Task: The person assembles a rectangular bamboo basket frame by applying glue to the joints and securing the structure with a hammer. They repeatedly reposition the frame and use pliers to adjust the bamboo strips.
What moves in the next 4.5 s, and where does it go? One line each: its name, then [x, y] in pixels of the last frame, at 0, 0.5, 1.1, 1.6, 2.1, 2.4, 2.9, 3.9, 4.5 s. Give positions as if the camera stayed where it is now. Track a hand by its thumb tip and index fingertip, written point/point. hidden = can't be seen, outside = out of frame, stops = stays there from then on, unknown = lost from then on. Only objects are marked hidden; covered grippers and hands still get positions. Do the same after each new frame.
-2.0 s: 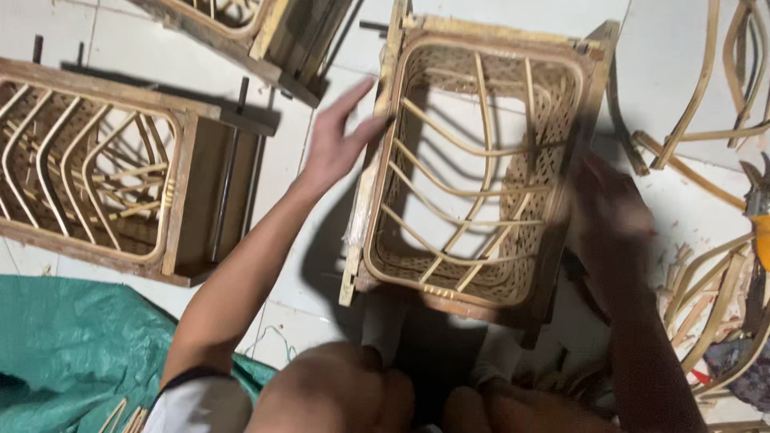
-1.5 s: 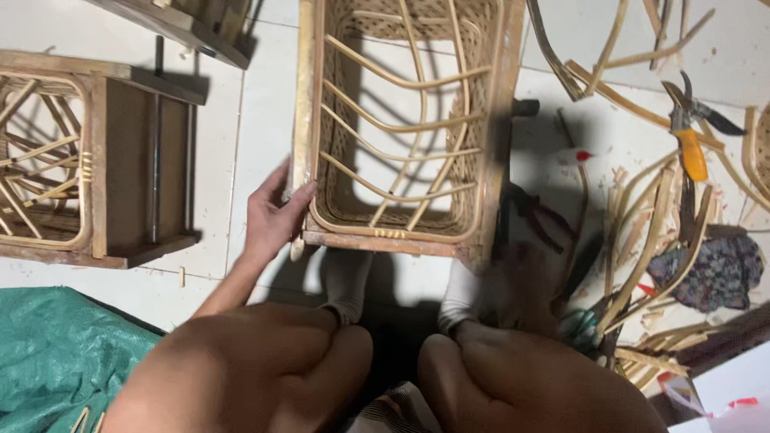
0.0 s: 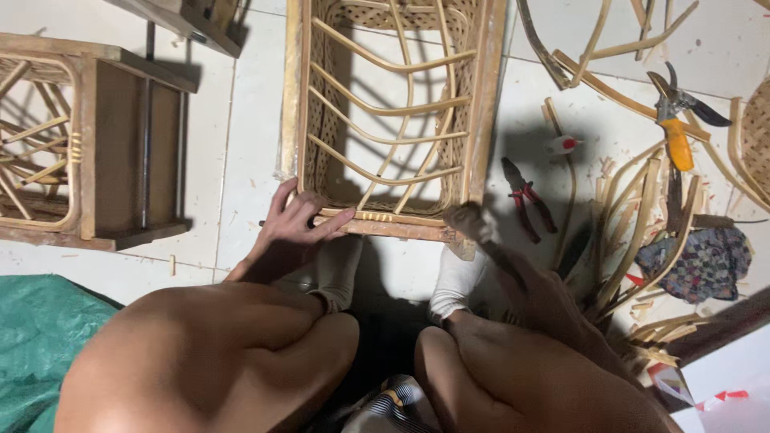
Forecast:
rectangular bamboo basket in wooden mold: [390, 111] [401, 100] [405, 84] [380, 92] [389, 77] [384, 75] [390, 78] [374, 86] [383, 93]
hammer: [491, 247] [428, 236] [331, 184] [378, 76] [445, 95] [551, 175] [496, 169] [487, 224] [487, 249]
left hand: [347, 226]/[354, 209] [344, 231]/[345, 203] [267, 176]/[281, 162] [289, 144]/[284, 120] [301, 147]/[269, 105] [310, 189]/[332, 179] [324, 186]/[332, 184] [307, 184]/[316, 183] [256, 131]/[249, 110]
right hand: [457, 389]/[439, 343] [431, 262]/[425, 228] [332, 193]/[327, 162] [365, 93]/[361, 82] [452, 125]/[446, 90] [557, 199]/[550, 209] [519, 201]/[518, 179] [528, 190]/[531, 187] [530, 142]/[555, 138]

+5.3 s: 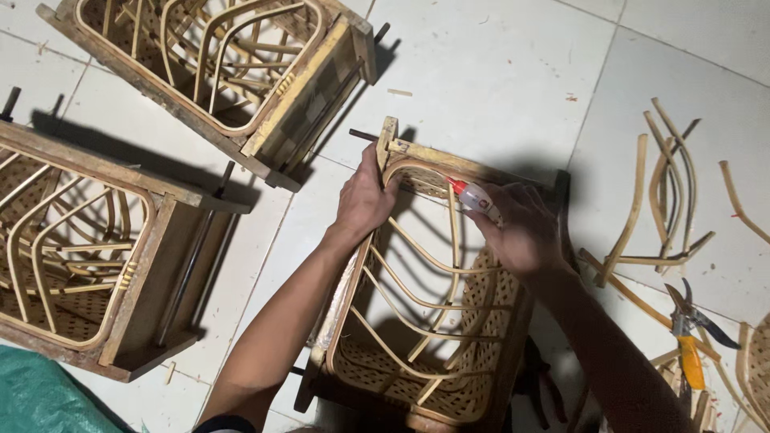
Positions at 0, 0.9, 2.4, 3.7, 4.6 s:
glue bottle with red nozzle: [476, 200] [462, 185] [516, 200] [565, 217] [551, 279]
right hand: [472, 211]/[485, 186] [467, 205]/[476, 176] [519, 216]/[530, 190] [555, 228]/[578, 207] [548, 297]/[541, 290]

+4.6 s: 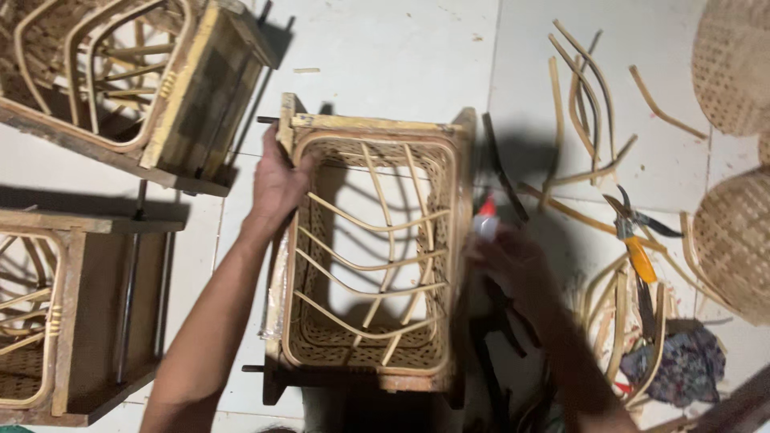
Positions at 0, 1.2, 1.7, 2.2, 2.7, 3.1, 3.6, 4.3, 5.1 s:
glue bottle with red nozzle: [485, 223] [470, 266] [470, 301] [467, 320] [459, 336] [458, 368] [457, 372] [476, 403] [464, 398]
left hand: [316, 157]/[278, 123] [284, 304]/[280, 279] [285, 305]/[280, 282] [282, 308]/[278, 284] [279, 307]/[274, 283] [279, 304]/[274, 281] [279, 304]/[275, 280] [281, 326]/[270, 298] [293, 370]/[285, 326]
right hand: [484, 240]/[480, 235] [475, 267]/[468, 279] [474, 302]/[465, 311] [470, 320]/[463, 331] [462, 340]/[455, 343] [460, 372]/[453, 379] [461, 373]/[457, 388] [471, 424]/[470, 409] [469, 416]/[470, 387]

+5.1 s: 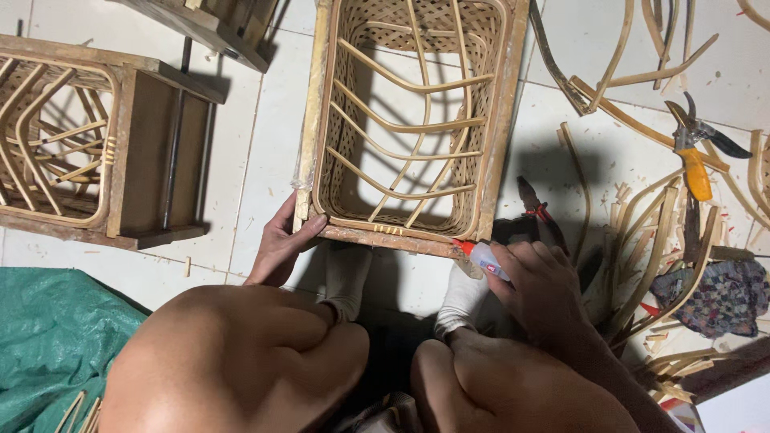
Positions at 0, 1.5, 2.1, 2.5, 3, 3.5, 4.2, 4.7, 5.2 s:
rectangular bamboo basket in wooden mold: [411, 118] [426, 117] [416, 100] [412, 96] [415, 101] [409, 96] [409, 113] [406, 114] [409, 120]
glue bottle with red nozzle: [486, 259] [433, 251] [405, 236] [388, 235] [358, 164] [314, 146] [330, 97] [332, 93] [343, 47]
left hand: [319, 219]/[313, 187] [324, 242]/[313, 191] [320, 238]/[308, 192] [317, 235]/[307, 190] [312, 225]/[304, 192] [311, 222]/[301, 190] [315, 231]/[303, 199] stops
right hand: [489, 277]/[494, 246] [443, 265]/[439, 250] [411, 250]/[409, 234] [390, 248]/[394, 227] [375, 162]/[364, 143] [327, 133]/[309, 125] [349, 88]/[325, 75] [351, 82]/[328, 71] [373, 49]/[339, 22]

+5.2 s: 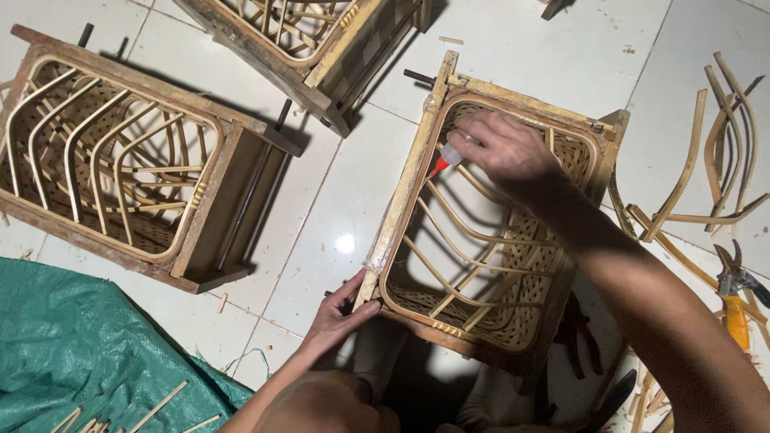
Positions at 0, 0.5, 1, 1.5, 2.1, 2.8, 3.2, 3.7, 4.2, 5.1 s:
rectangular bamboo basket in wooden mold: [487, 223] [486, 228] [483, 225] [482, 227] [475, 237] [476, 234] [474, 233] [471, 233] [465, 233] [457, 225]
glue bottle with red nozzle: [450, 155] [460, 120] [464, 104] [472, 72] [533, 119] [541, 116] [561, 126] [593, 143] [591, 142] [585, 248]
left hand: [376, 308]/[367, 270] [373, 307]/[365, 271] [374, 312]/[366, 274] [370, 317]/[362, 278] [367, 309]/[355, 280] [369, 308]/[356, 280] [368, 307]/[357, 280] [365, 304]/[355, 278] [366, 304]/[355, 279] [361, 293]/[353, 273]
right hand: [476, 162]/[453, 136] [480, 117]/[466, 92] [493, 96]/[469, 77] [502, 72]/[480, 45] [537, 131]/[544, 124] [538, 138]/[553, 118] [563, 152]/[578, 130] [597, 168]/[613, 135] [596, 164]/[608, 135] [595, 248]/[576, 262]

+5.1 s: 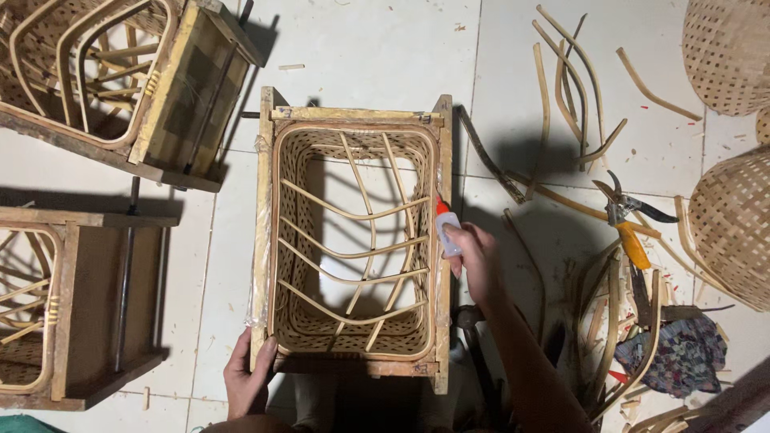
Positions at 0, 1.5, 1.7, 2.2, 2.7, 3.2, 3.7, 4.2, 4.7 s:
rectangular bamboo basket in wooden mold: [354, 241] [355, 235] [357, 231] [370, 228] [373, 225] [372, 226] [370, 228] [374, 226] [356, 231]
glue bottle with red nozzle: [448, 231] [446, 305] [448, 332] [424, 300] [275, 262] [270, 275] [281, 225] [283, 179] [484, 150]
left hand: [270, 343]/[262, 324] [271, 343]/[261, 321] [270, 341]/[262, 318] [272, 328]/[269, 306] [274, 332]/[266, 312] [276, 333]/[268, 311] [276, 333]/[267, 312] [278, 327]/[271, 307] [217, 179]/[248, 181]
right hand: [453, 229]/[447, 247] [450, 306]/[445, 320] [452, 334]/[448, 345] [430, 321]/[433, 289] [295, 247]/[272, 246] [282, 259]/[265, 257] [301, 211]/[280, 208] [305, 191]/[276, 158] [469, 166]/[487, 159]

